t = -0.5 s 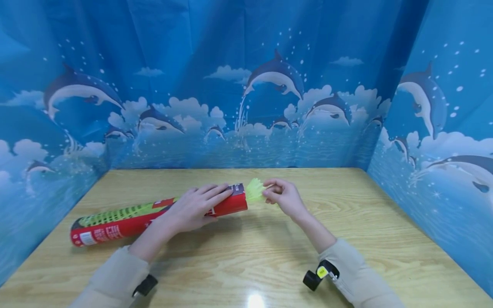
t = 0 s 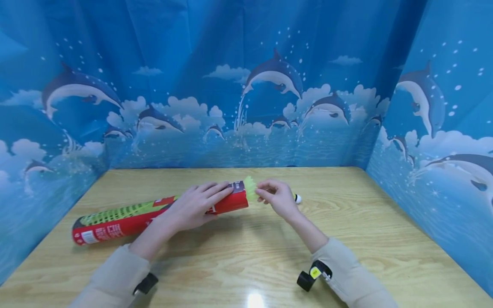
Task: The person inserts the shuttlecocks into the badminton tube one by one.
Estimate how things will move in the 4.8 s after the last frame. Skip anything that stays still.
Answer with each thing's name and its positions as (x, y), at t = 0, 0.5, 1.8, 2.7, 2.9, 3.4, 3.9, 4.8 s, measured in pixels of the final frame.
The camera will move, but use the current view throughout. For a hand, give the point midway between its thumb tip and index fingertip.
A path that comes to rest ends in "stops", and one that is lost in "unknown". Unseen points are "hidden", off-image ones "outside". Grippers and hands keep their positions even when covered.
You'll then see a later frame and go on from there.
yellow shuttlecock: (295, 198) (295, 198) (295, 198) (295, 198) (295, 198) (295, 198) (295, 198) (285, 193)
right hand: (256, 190) (253, 191) (244, 197) (243, 201) (245, 201) (272, 190) (288, 183) (281, 187)

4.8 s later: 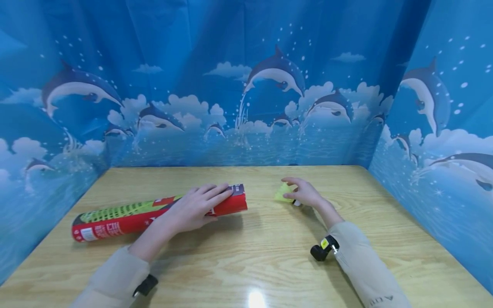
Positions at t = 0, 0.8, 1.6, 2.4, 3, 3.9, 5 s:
yellow shuttlecock: (287, 194) (291, 196) (297, 196) (283, 189) (264, 188) (252, 193) (251, 193)
right hand: (282, 186) (293, 186) (303, 190) (292, 188) (274, 190) (256, 195) (251, 196)

